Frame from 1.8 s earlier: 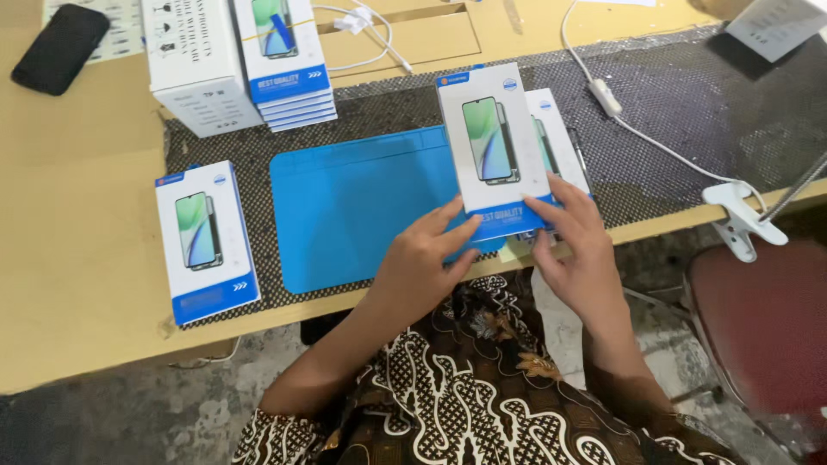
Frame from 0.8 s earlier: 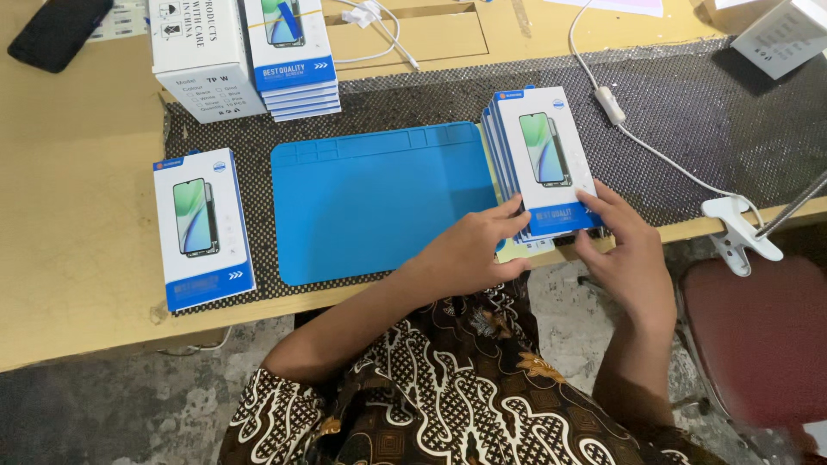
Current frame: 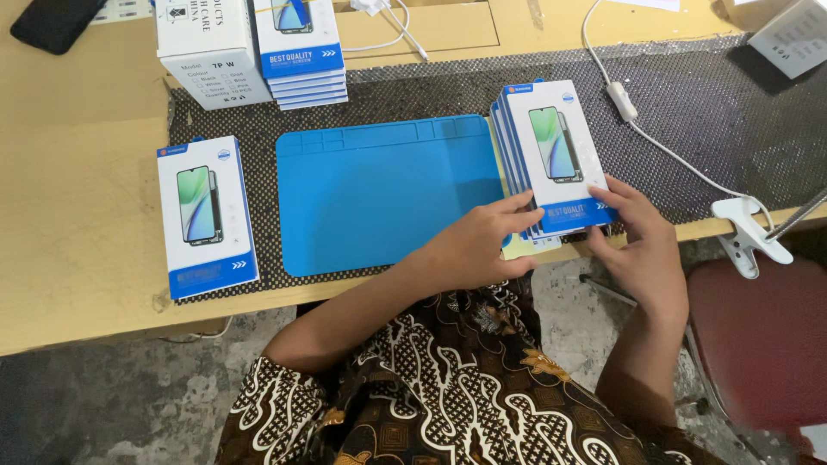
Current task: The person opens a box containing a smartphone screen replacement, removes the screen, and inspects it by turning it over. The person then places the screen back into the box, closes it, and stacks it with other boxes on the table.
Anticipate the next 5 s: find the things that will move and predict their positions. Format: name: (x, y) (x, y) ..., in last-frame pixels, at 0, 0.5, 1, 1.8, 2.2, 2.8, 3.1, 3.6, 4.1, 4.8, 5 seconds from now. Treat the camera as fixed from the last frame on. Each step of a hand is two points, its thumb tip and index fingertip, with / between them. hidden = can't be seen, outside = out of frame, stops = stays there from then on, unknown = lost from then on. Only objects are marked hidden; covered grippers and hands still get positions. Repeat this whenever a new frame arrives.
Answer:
white and blue screen box: (207, 216) (207, 216) (215, 211) (387, 169) (408, 167) (414, 182) (414, 185) (412, 185) (407, 186) stops
left hand: (534, 272)/(543, 218) (497, 281)/(507, 234) (284, 270)/(226, 240) (400, 256)/(361, 199) (421, 263)/(388, 198) (400, 265)/(395, 236) (402, 265)/(390, 231) (401, 261)/(379, 224) (406, 271)/(396, 245) (391, 260)/(391, 229) (396, 260)/(392, 225)
right hand: (595, 236)/(592, 195) (591, 236)/(596, 193) (461, 270)/(446, 262) (427, 267)/(422, 207) (434, 255)/(436, 194) (456, 261)/(450, 210) (455, 261)/(448, 211) (443, 254)/(447, 224) (424, 141)/(427, 96) (410, 157)/(407, 138) (410, 153)/(410, 136)

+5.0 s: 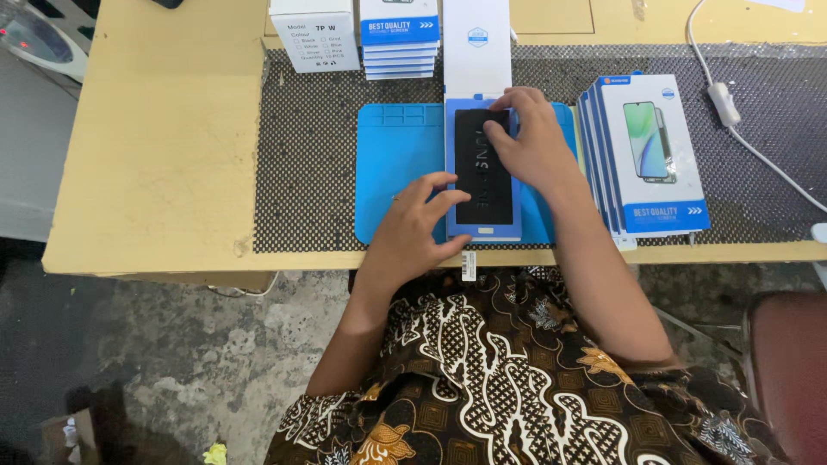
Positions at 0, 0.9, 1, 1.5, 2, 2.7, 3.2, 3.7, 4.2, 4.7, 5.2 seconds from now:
black Sunshine cover sheet: (483, 167) (536, 166) (548, 174) stops
small white alcohol swab packet: hidden (481, 150) (481, 150) (484, 155) (539, 166) (544, 168) stops
replacement smartphone screen: hidden (483, 171) (483, 171) (483, 171) (483, 171) (482, 170) (489, 162) (517, 138) (496, 144) (488, 142) (479, 139)
left hand: (467, 242)/(470, 206) (471, 244)/(464, 182) (470, 244)/(465, 182) (470, 247)/(466, 184) (472, 247)/(464, 186) (472, 245)/(464, 186) (474, 242)/(459, 179) (500, 246)/(504, 210) (478, 224)/(475, 200) (479, 224)/(463, 190) (469, 226)/(455, 190)
right hand: (493, 138)/(496, 120) (540, 171)/(532, 118) (535, 189)/(518, 141) (491, 177)/(507, 150) (562, 158)/(549, 134) (503, 145)/(507, 127) (516, 105)/(527, 111) (576, 73)/(568, 68) (559, 96)/(552, 89) (504, 135)/(500, 147) (572, 198)/(575, 201)

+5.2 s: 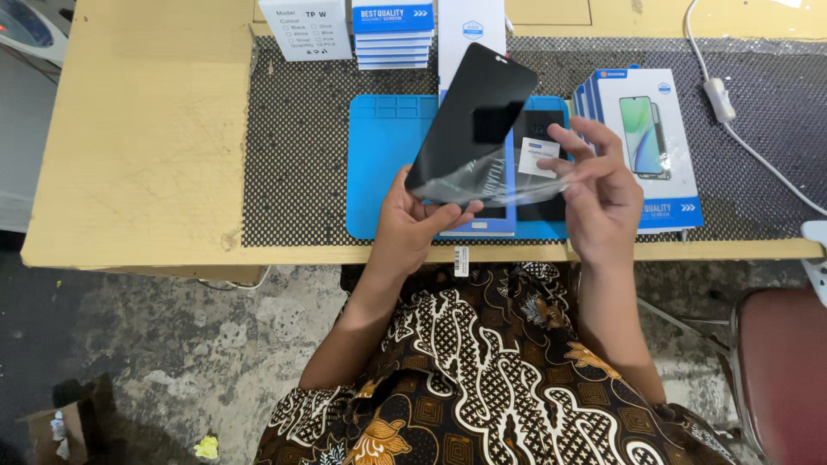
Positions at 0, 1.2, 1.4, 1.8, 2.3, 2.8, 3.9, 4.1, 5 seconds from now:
replacement smartphone screen: (470, 125) (474, 157) (476, 156) (477, 157) (475, 157) (476, 157) (477, 161) (480, 167) (471, 184)
left hand: (460, 216)/(446, 179) (416, 201)/(407, 159) (418, 202)/(408, 160) (417, 201)/(411, 160) (418, 200)/(410, 158) (413, 202)/(409, 165) (418, 200)/(417, 165) (419, 203)/(420, 167) (397, 198)/(407, 174)
right hand: (565, 188)/(568, 191) (552, 215)/(550, 220) (556, 216)/(553, 221) (553, 219)/(553, 221) (556, 218)/(553, 221) (555, 219)/(553, 221) (556, 212)/(555, 216) (561, 204)/(560, 209) (546, 210)/(549, 200)

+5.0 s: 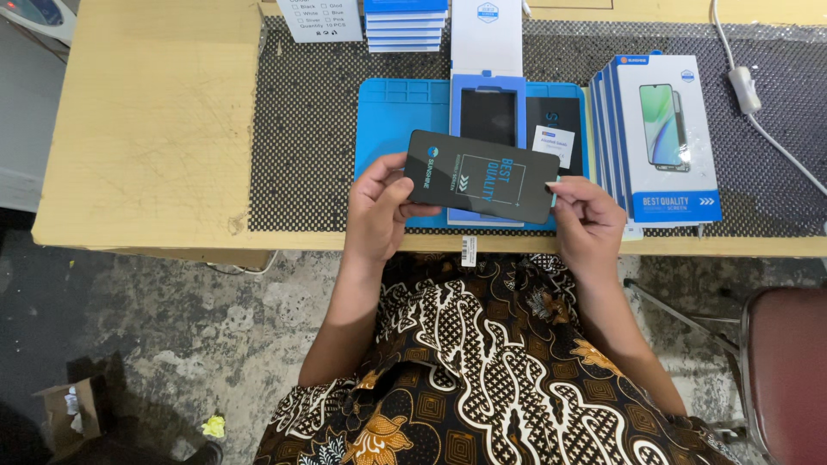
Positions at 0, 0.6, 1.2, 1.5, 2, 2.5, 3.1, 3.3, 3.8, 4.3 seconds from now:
replacement smartphone screen: (481, 176) (486, 195) (491, 200) (499, 202) (499, 198) (497, 198) (495, 199) (493, 198) (500, 210) (495, 211)
left hand: (405, 188)/(415, 164) (422, 190)/(428, 164) (428, 180)/(437, 180) (429, 182)/(440, 184) (432, 184)/(440, 183) (429, 180)/(437, 179) (429, 185)/(436, 180) (430, 186)/(437, 182) (431, 195)/(437, 186) (431, 192)/(442, 187)
right hand: (557, 204)/(560, 194) (563, 202)/(561, 204) (572, 196)/(571, 202) (582, 192)/(581, 200) (585, 182)/(583, 192) (582, 183)/(584, 191) (580, 182)/(580, 190) (577, 179)/(576, 186) (597, 175)/(592, 182) (592, 232)/(584, 240)

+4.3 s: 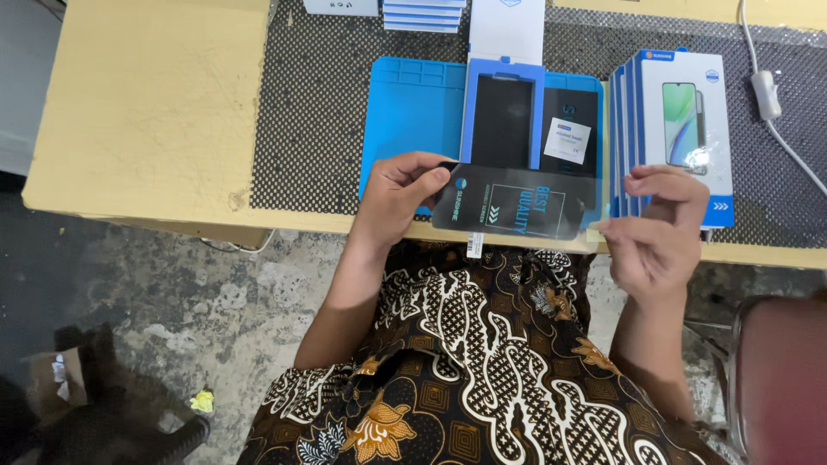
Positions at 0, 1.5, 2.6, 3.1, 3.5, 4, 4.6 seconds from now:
replacement smartphone screen: (512, 201) (491, 113) (529, 108) (504, 107) (498, 124) (500, 124) (509, 125)
left hand: (445, 178)/(457, 173) (447, 184)/(430, 155) (493, 182)/(480, 113) (495, 201)/(497, 122) (473, 176)/(485, 124) (483, 181)/(493, 126) (487, 180)/(502, 129)
right hand: (611, 229)/(602, 236) (569, 152)/(570, 97) (523, 175)/(527, 147) (494, 211)/(505, 145) (522, 179)/(517, 152) (522, 173)/(520, 151) (519, 169)/(520, 153)

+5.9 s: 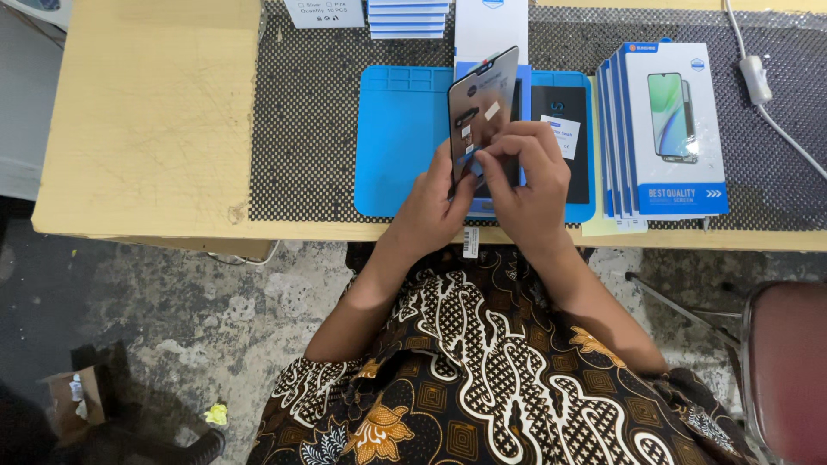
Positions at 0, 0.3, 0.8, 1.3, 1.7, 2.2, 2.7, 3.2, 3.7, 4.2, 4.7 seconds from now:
replacement smartphone screen: (482, 124) (473, 122) (470, 119) (461, 109) (460, 108) (462, 112) (437, 108) (432, 107) (474, 114) (467, 112) (477, 106)
left hand: (473, 181)/(475, 125) (474, 174)/(471, 118) (469, 188)/(463, 129) (471, 179)/(457, 117) (474, 179)/(449, 115) (471, 188)/(448, 105) (436, 192)/(414, 105) (462, 205)/(411, 96) (474, 210)/(456, 106) (469, 207)/(446, 114) (469, 198)/(455, 105)
right hand: (483, 153)/(490, 157) (473, 161)/(480, 165) (469, 161)/(486, 178) (460, 166)/(472, 177) (452, 167)/(465, 175) (458, 178)/(469, 167) (496, 229)/(512, 214) (532, 203)/(501, 220) (485, 207)/(489, 231) (500, 205)/(487, 243) (507, 203)/(499, 238)

